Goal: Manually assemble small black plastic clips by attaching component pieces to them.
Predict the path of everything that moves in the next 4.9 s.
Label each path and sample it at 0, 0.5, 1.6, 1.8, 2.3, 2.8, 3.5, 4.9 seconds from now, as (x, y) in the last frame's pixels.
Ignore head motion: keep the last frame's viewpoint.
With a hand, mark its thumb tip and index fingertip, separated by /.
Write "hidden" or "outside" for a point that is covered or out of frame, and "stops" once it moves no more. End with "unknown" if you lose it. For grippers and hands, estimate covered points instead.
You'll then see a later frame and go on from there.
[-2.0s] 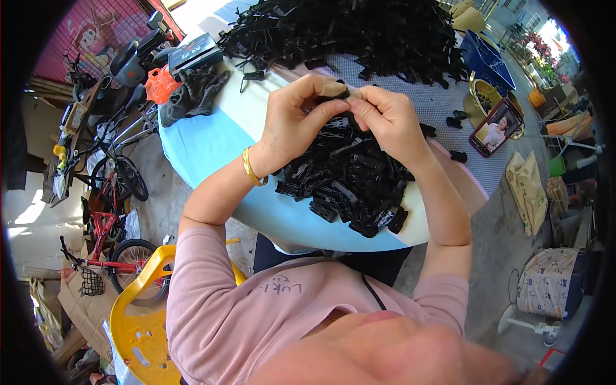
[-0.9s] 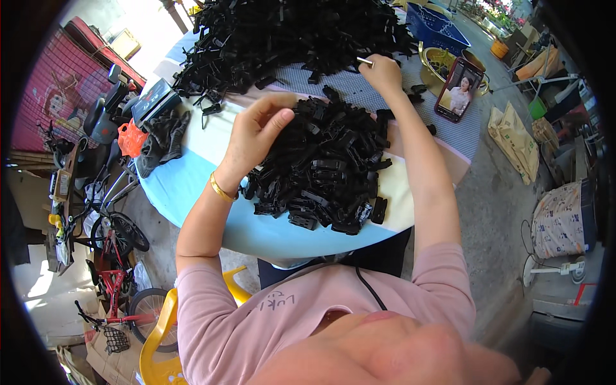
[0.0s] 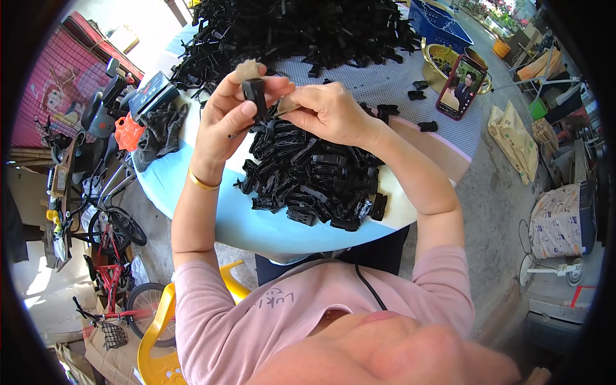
small metal tool with light blue handle: (287, 111) (285, 109) (309, 112) (302, 110) (290, 97) (313, 97) (316, 124) (381, 44)
black plastic clip: (255, 98) (258, 96) (280, 96) (279, 97) (269, 94) (286, 109) (276, 99) hidden
left hand: (249, 105)/(257, 59) (260, 120)/(261, 63) (292, 108)/(280, 83) (286, 109)/(280, 87) (271, 106)/(262, 73) (280, 109)/(285, 82) (288, 109)/(280, 84) (279, 100)/(280, 73)
right hand: (286, 116)/(288, 110) (289, 113)/(292, 104) (297, 98)/(297, 105) (294, 100)/(293, 107) (283, 105)/(281, 100) (292, 116)/(300, 102) (296, 100)/(291, 108) (377, 47)/(384, 47)

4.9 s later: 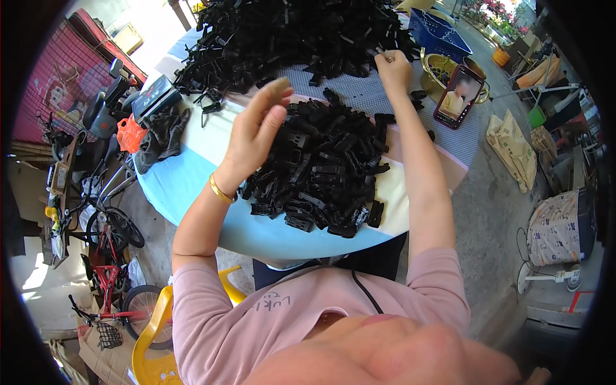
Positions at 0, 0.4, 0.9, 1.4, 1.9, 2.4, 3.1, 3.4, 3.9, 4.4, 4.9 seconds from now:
small metal tool with light blue handle: (382, 54) (309, 81) (289, 119) (312, 121) (292, 108) (301, 101) (308, 124) (286, 110) (293, 112) (361, 60) (313, 65)
black plastic clip: hidden (281, 87) (267, 128) (276, 92) (273, 104) (274, 104) (272, 100) (268, 102) (270, 109) hidden hidden
left hand: (281, 107)/(282, 81) (241, 82)/(275, 80) (256, 121)/(284, 101) (279, 104)/(272, 83) (280, 110)/(272, 97) (258, 97)/(274, 80) (285, 114)/(278, 84) (284, 114)/(276, 89) (285, 117)/(274, 102) (300, 128)/(296, 88) (276, 101)/(260, 71)
right hand: (378, 56)/(384, 57) (302, 88)/(293, 77) (292, 114)/(282, 112) (289, 98)/(286, 100) (287, 105)/(285, 115) (287, 110)/(289, 100) (288, 102)/(282, 104) (288, 104)/(284, 100) (288, 108)/(284, 107) (346, 57)/(346, 47) (309, 69)/(307, 64)

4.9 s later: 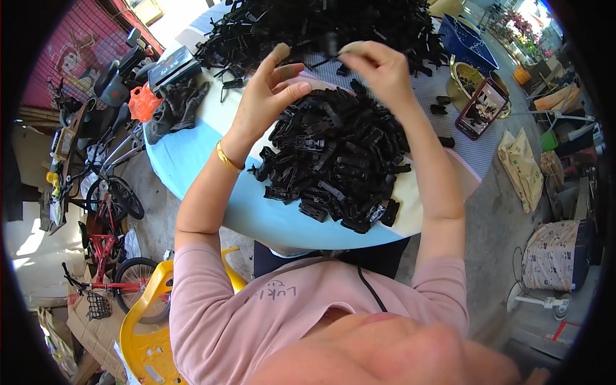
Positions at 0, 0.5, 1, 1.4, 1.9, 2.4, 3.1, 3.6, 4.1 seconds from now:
small metal tool with light blue handle: (350, 54) (331, 90) (328, 97) (328, 98) (333, 113) (319, 86) (326, 88) (341, 117) (346, 114)
black plastic clip: (329, 50) (304, 82) (305, 81) (304, 77) (305, 84) (268, 70) (308, 83) (303, 80) (305, 90)
left hand: (308, 84)/(293, 52) (316, 103)/(310, 51) (317, 95)/(302, 67) (311, 88)/(302, 71) (312, 93)/(303, 82) (257, 59)/(267, 46) (320, 108)/(315, 61) (313, 92)/(311, 64) (310, 98)/(305, 78)
right hand: (346, 58)/(344, 52) (323, 88)/(319, 78) (323, 82)/(316, 87) (323, 81)/(316, 86) (319, 89)/(314, 95) (308, 96)/(313, 78) (313, 90)/(322, 80) (321, 85)/(310, 85) (321, 88)/(313, 89)

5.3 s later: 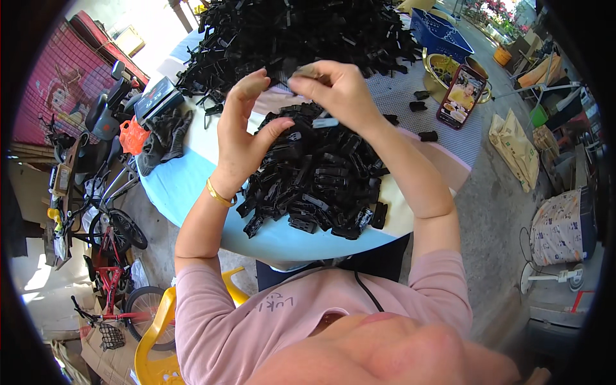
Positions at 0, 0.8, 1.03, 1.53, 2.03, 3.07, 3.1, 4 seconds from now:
small metal tool with light blue handle: (314, 91) (309, 123) (308, 125) (310, 129) (298, 108) (311, 135) (312, 135) hidden
black plastic clip: (286, 71) (271, 96) (272, 96) (274, 101) (274, 108) (274, 109) (273, 109) hidden
left hand: (288, 118)/(267, 80) (280, 107)/(266, 85) (280, 107)/(269, 89) (278, 112)/(270, 99) (259, 100)/(274, 82) (283, 113)/(276, 98) (284, 114)/(277, 100) (280, 127)/(289, 114)
right hand: (293, 84)/(293, 79) (289, 100)/(284, 107) (289, 101)/(285, 108) (286, 107)/(285, 115) (283, 117)/(288, 109) (288, 109)/(282, 114) (289, 110)/(282, 114) (358, 77)/(351, 64)

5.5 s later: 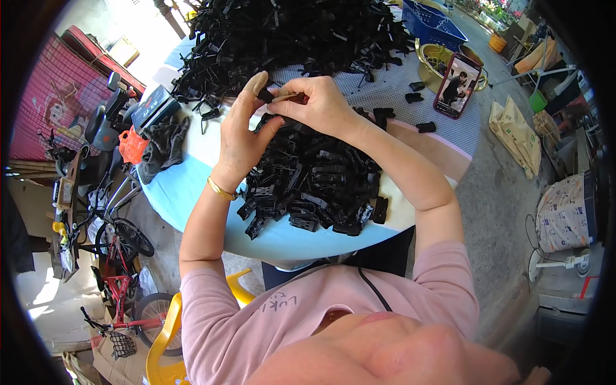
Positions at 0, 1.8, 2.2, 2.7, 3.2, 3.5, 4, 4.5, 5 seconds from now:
small metal tool with light blue handle: (287, 97) (276, 107) (306, 89) (292, 112) (304, 123) (305, 125) (330, 100) (361, 62) (288, 98)
black plastic clip: (266, 95) (265, 116) (283, 116) (274, 143) (265, 101) (267, 103) hidden hidden hidden
left hand: (279, 120)/(262, 74) (282, 124)/(252, 83) (255, 170)/(265, 95) (266, 168)/(268, 127) (272, 114)/(261, 104) (274, 115)/(265, 97) (290, 120)/(277, 101) (292, 126)/(285, 95) (291, 128)/(265, 73)
right hand: (274, 109)/(276, 99) (272, 121)/(272, 104) (287, 103)/(275, 91) (279, 132)/(269, 121) (282, 103)/(279, 107) (284, 104)/(280, 109) (308, 84)/(303, 79) (361, 67)/(369, 66) (275, 109)/(279, 104)

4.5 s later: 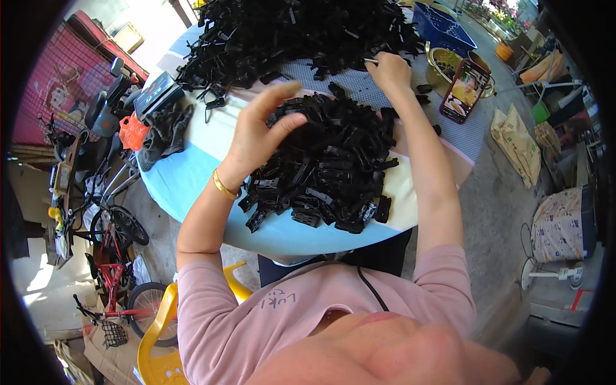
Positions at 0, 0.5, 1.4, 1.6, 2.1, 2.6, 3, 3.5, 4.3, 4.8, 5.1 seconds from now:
small metal tool with light blue handle: (372, 62) (300, 91) (295, 99) (297, 102) (293, 101) (318, 98) (314, 99) (315, 119) (315, 120) (350, 69) (345, 77)
black plastic clip: hidden (281, 86) (275, 93) (277, 100) (271, 120) (291, 122) (281, 89) (282, 94) (282, 98) hidden hidden
left hand: (302, 120)/(297, 88) (301, 121)/(279, 64) (286, 102)/(278, 78) (287, 106)/(280, 92) (286, 117)/(276, 80) (280, 146)/(283, 115) (282, 101)/(278, 95) (287, 106)/(280, 87) (289, 110)/(279, 101) (286, 104)/(291, 89) (294, 124)/(299, 112)
right hand: (372, 66)/(380, 66) (286, 101)/(290, 96) (294, 95)/(287, 94) (292, 98)/(285, 98) (286, 116)/(284, 97) (301, 115)/(287, 101) (307, 81)/(296, 81) (296, 97)/(295, 105) (294, 102)/(301, 112) (340, 78)/(349, 69) (346, 85)/(351, 80)

